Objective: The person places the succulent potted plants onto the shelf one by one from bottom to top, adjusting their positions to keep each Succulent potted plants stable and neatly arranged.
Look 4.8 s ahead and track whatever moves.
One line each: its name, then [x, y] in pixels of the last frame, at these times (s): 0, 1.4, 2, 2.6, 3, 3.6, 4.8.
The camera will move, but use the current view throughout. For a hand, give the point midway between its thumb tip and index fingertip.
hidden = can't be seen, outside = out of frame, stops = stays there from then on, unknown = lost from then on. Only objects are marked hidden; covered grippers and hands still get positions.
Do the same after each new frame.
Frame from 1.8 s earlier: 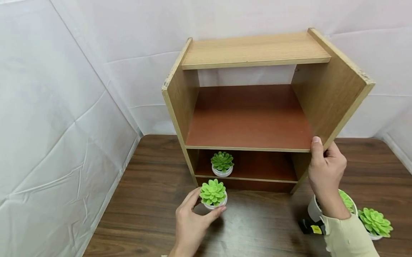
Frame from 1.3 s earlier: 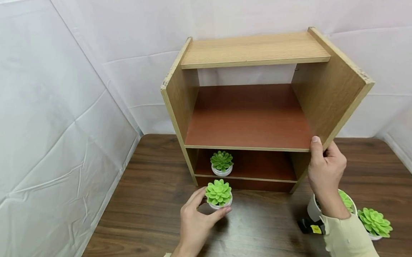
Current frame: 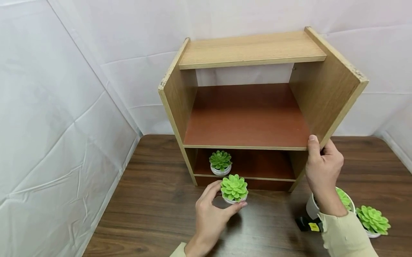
small green succulent in white ribbed pot: [234, 189] [249, 188] [254, 184] [257, 181] [259, 179] [262, 171] [264, 166]
left hand: [238, 190] [252, 187] [256, 184] [259, 180] [261, 179] [264, 171] [265, 166]

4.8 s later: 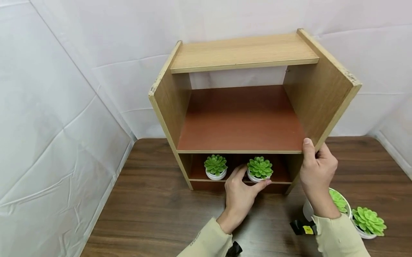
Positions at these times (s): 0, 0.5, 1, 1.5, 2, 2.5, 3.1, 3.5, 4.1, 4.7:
left hand: [261, 170] [264, 167] [265, 167] [265, 167] [266, 167] [260, 169] [257, 178] [257, 184] [232, 177] [201, 163]

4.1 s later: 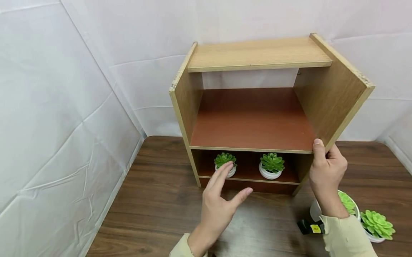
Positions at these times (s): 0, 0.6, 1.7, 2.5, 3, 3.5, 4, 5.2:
left hand: [243, 174] [214, 159] [190, 132] [195, 132] [197, 139] stops
right hand: [314, 142] [314, 141] [314, 142] [314, 141] [313, 141] [313, 141] [314, 140] [392, 203]

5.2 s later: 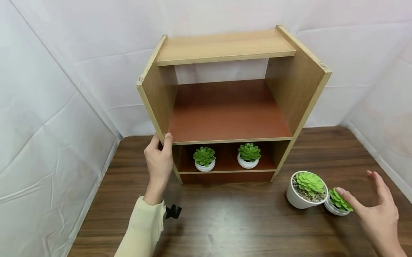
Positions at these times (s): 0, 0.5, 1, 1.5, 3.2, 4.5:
small green succulent in white ribbed pot: [339, 202] [339, 202] [341, 200] [341, 200] hidden [365, 190]
right hand: [353, 178] [347, 192] [341, 192] [337, 194] unknown

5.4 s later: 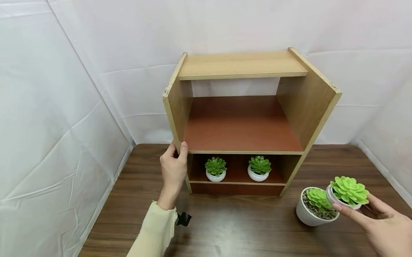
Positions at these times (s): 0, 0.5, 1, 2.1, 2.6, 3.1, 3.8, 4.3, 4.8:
small green succulent in white ribbed pot: [347, 193] [333, 187] [310, 184] [286, 172] [270, 164] [256, 159] [244, 152] [231, 143] [219, 135]
right hand: [347, 192] [333, 187] [311, 185] [286, 172] [270, 167] [254, 161] [243, 154] [230, 146] [220, 138]

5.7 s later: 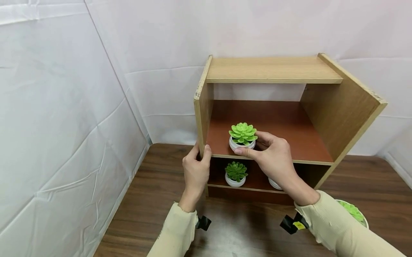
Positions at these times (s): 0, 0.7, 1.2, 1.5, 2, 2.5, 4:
right hand: [241, 141] [242, 140] [251, 141] [262, 143] [280, 152] [299, 160] [332, 188]

